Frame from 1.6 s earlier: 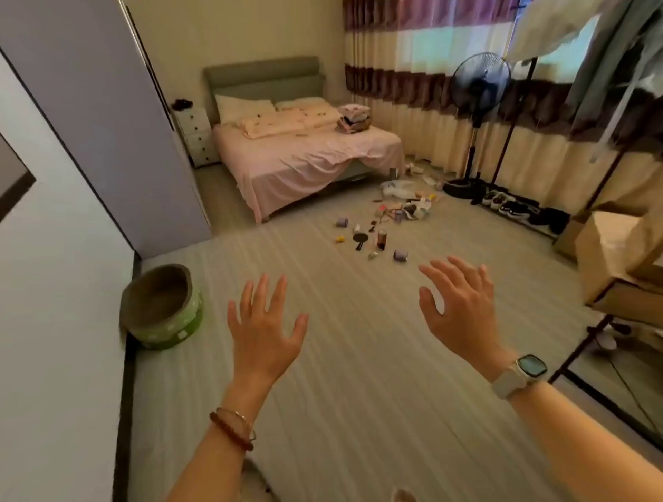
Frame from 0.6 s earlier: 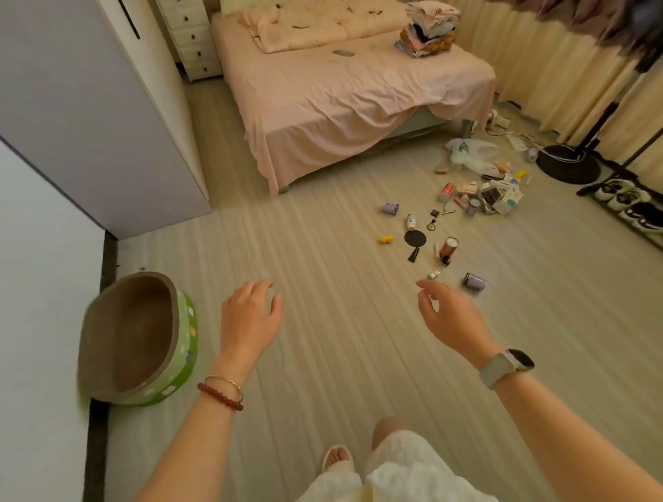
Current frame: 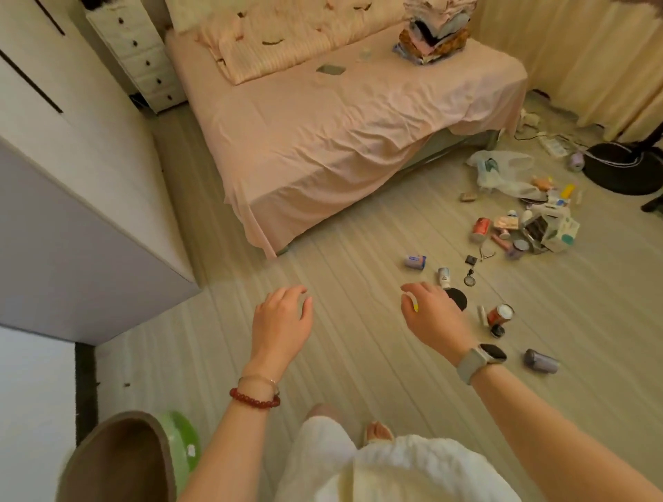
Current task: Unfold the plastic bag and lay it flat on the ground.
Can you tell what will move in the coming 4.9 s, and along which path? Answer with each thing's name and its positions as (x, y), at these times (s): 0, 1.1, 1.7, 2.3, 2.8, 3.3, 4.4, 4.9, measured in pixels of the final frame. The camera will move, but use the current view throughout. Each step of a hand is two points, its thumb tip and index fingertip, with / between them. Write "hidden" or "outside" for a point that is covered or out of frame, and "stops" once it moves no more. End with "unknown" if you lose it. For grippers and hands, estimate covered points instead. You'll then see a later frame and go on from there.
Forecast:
white plastic bag with blue logo: (503, 172) (503, 172) (503, 172) (503, 172) (511, 164) (582, 136) (509, 184) (503, 199)
left hand: (307, 297)/(304, 287) (435, 63)/(438, 65) (527, 38)/(528, 44) (513, 142)/(514, 145) (521, 157)/(533, 151) (589, 121)/(591, 122) (530, 161)/(533, 166) (517, 174)/(520, 174)
right hand: (404, 291)/(401, 282) (477, 90)/(480, 99) (546, 67)/(551, 76) (531, 163)/(532, 169) (527, 167)/(525, 172) (592, 134)/(607, 135) (533, 169)/(531, 169) (522, 174)/(521, 174)

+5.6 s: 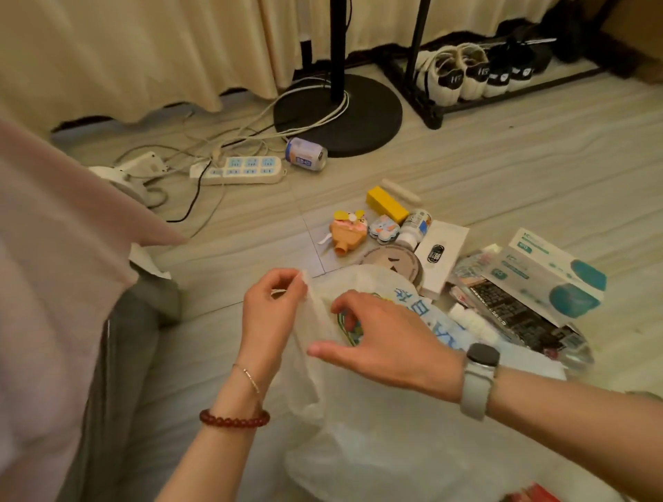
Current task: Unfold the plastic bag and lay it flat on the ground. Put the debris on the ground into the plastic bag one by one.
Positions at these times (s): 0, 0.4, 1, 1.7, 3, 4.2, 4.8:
white plastic bag with blue logo: (399, 398) (367, 337) (338, 373) (334, 385) (385, 341) (346, 308) (346, 308)
beige hair claw clip: (359, 485) (359, 485) (359, 485) (359, 485) (359, 485) (363, 428) (322, 320)
red drink can: (530, 495) (530, 495) (530, 495) (530, 495) (530, 495) hidden (391, 339)
left hand: (302, 273)/(308, 276) (266, 291)/(272, 294) (274, 328)/(278, 347) (277, 330)/(269, 340) (396, 454)/(386, 409) (376, 438)/(367, 401) (331, 313)/(318, 288)
right hand: (306, 342)/(328, 309) (361, 280)/(361, 272) (364, 319)/(355, 308) (376, 330)/(373, 319) (413, 408)/(395, 374) outside/(514, 495) (391, 335)/(384, 295)

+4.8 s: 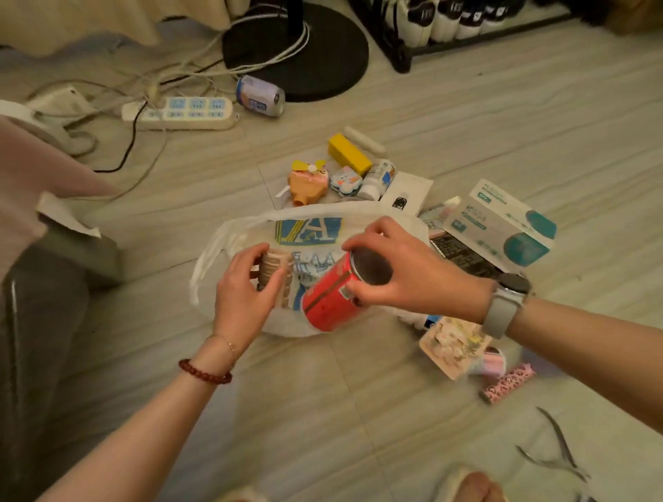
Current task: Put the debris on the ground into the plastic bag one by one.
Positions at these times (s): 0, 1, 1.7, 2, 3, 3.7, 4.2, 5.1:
white plastic bag with blue logo: (300, 264) (269, 322) (271, 305) (284, 308) (278, 349) (278, 349) (278, 349) (269, 333)
beige hair claw clip: (273, 275) (268, 340) stops
red drink can: (342, 290) (282, 285) (324, 292) stops
stack of round cartoon coasters: (345, 220) (345, 220) (345, 220) (345, 220) (349, 223) (371, 200) (292, 250) (305, 277)
orange ice-cream-shaped toy fan: (308, 183) (308, 183) (308, 183) (308, 183) (308, 183) (298, 179) (232, 221) (295, 311)
left hand: (284, 267)/(270, 242) (203, 268)/(194, 266) (182, 250)/(192, 248) (193, 267)/(187, 262) (290, 209)/(279, 184) (303, 188)/(292, 166) (241, 238)/(224, 210) (288, 347)/(294, 303)
right hand: (343, 286)/(337, 245) (305, 292)/(293, 255) (354, 215)/(349, 223) (327, 263)/(317, 233) (369, 252)/(351, 223) (381, 206)/(380, 196) (317, 245)/(302, 229) (358, 236)/(358, 242)

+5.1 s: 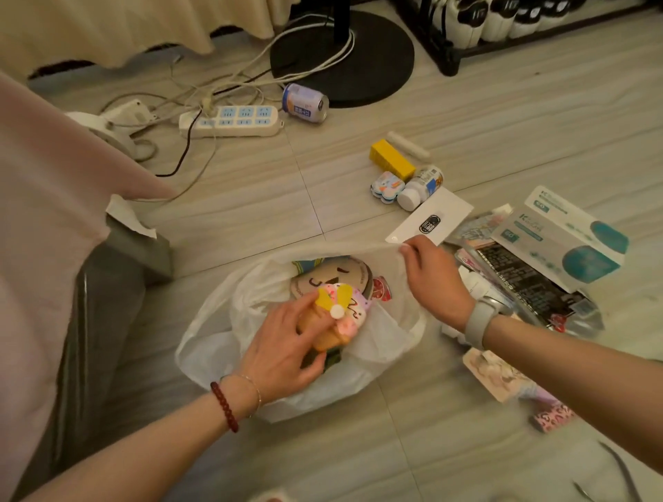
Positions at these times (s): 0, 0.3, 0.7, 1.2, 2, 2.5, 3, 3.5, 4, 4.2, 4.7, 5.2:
white plastic bag with blue logo: (306, 336) (317, 336) (319, 328) (321, 337) (321, 337) (321, 337) (321, 337) (321, 337) (315, 338) (313, 326) (319, 322) (319, 322)
orange ice-cream-shaped toy fan: (334, 316) (324, 284) (339, 312) (350, 350) stops
white pill bottle with blue label: hidden hidden hidden hidden (480, 329) (495, 284) (313, 287) (267, 315) stops
peach illustrated flat package: (495, 373) (495, 373) (495, 373) (495, 373) (502, 363) (494, 324) (383, 242) (337, 284) (313, 293) (295, 282) (292, 317) (292, 317)
white bottle with pale blue label: (482, 287) (482, 287) (482, 287) (482, 287) (482, 287) (482, 287) (482, 287) (482, 287) (482, 287) (482, 287) (482, 287) (464, 293)
left hand: (327, 352)/(334, 309) (311, 323)/(315, 278) (344, 338)/(348, 301) (369, 318)/(376, 281) (460, 333)/(466, 306) (469, 282)/(467, 252) (311, 249)/(316, 245) (277, 257)/(249, 241) (249, 254)/(248, 267) (257, 223)/(254, 236) (349, 231)/(338, 210) (435, 256)/(412, 220)
right hand: (402, 243)/(401, 249) (393, 260)/(393, 240) (421, 271)/(415, 256) (435, 271)/(422, 247) (503, 360)/(513, 298) (505, 314)/(509, 287) (414, 222)/(408, 206) (356, 266)/(353, 222) (320, 273)/(323, 250) (307, 265)/(308, 245) (425, 256)/(420, 234) (457, 314)/(469, 280)

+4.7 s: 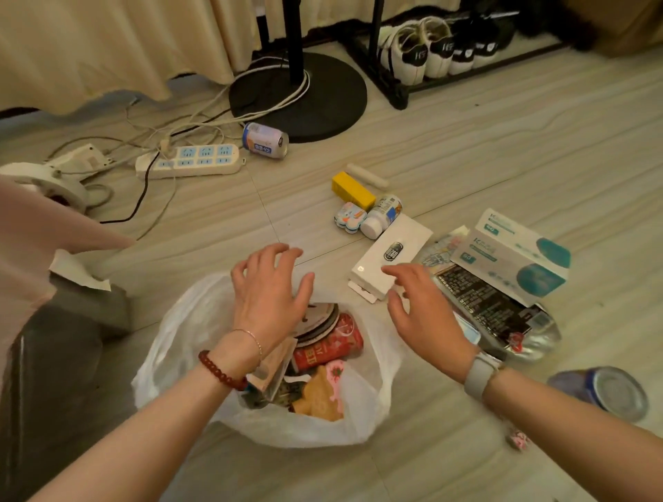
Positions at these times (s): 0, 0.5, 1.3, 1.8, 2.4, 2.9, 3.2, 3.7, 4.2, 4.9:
white plastic bag with blue logo: (275, 367) (275, 367) (275, 367) (275, 367) (297, 352) (290, 361) (286, 362) (292, 327) (302, 345) (293, 334)
long white box with black emblem: (392, 255) (396, 251) (306, 306) (284, 324) (285, 294) stops
white bottle with pale blue label: (467, 329) (429, 319) (385, 272) (364, 293) (383, 247) (274, 315) (266, 284) (278, 273) stops
white bottle with shiny pink label: (499, 410) (499, 410) (499, 410) (499, 410) (499, 410) (499, 410) (499, 410) (499, 410) (499, 410) (516, 402)
lavender and blue drink can: (599, 392) (599, 392) (599, 392) (599, 392) (599, 392) hidden hidden hidden hidden (578, 384)
left hand: (311, 270)/(299, 249) (401, 283)/(376, 249) (275, 332)/(292, 294) (269, 326)/(271, 289) (239, 250)/(236, 253) (233, 253)/(235, 252) (232, 256)/(234, 255) (197, 210)/(196, 206) (247, 236)/(237, 221) (502, 417)/(512, 378)
right hand: (387, 289)/(380, 267) (427, 339)/(435, 304) (376, 273)/(385, 240) (353, 293)/(357, 264) (373, 250)/(390, 226) (295, 329)/(281, 301) (281, 318)/(255, 297) (355, 220)/(360, 225) (356, 250)/(350, 228) (562, 372)/(568, 346)

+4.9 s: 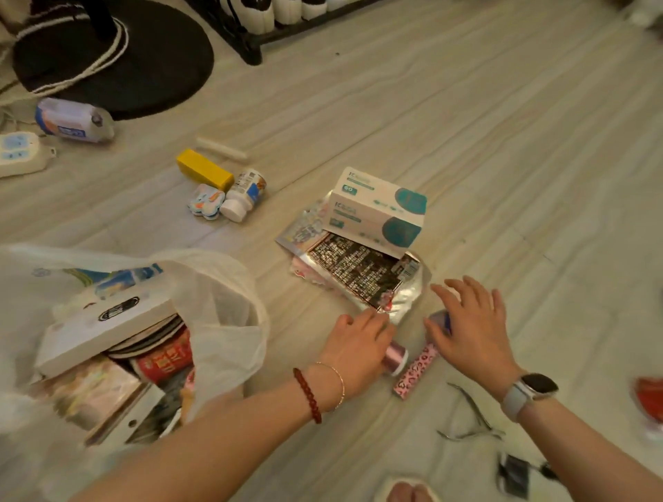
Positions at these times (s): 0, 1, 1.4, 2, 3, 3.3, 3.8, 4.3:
white plastic bag with blue logo: (119, 352) (119, 352) (119, 352) (119, 352) (146, 334) (164, 328) (150, 344) (150, 344)
white bottle with shiny pink label: (392, 357) (139, 341) (167, 411) (173, 427) stops
lavender and blue drink can: (441, 324) (217, 271) (139, 372) (151, 401) (191, 347) stops
pink leopard-print tube: (415, 371) (415, 371) (415, 371) (415, 371) (415, 371) (415, 371) (415, 371) (420, 356)
left hand: (381, 375)/(389, 333) (157, 365)/(140, 310) (131, 407)/(121, 383) (89, 389)/(71, 340) (97, 376)/(94, 374) (154, 385)/(153, 384) (367, 373)/(371, 346) (414, 361)/(409, 347)
right hand: (425, 317)/(431, 290) (230, 252)/(252, 220) (142, 377)/(158, 328) (178, 430)/(147, 372) (238, 309)/(239, 304) (269, 322)/(274, 317) (442, 328)/(441, 305) (449, 432)/(457, 374)

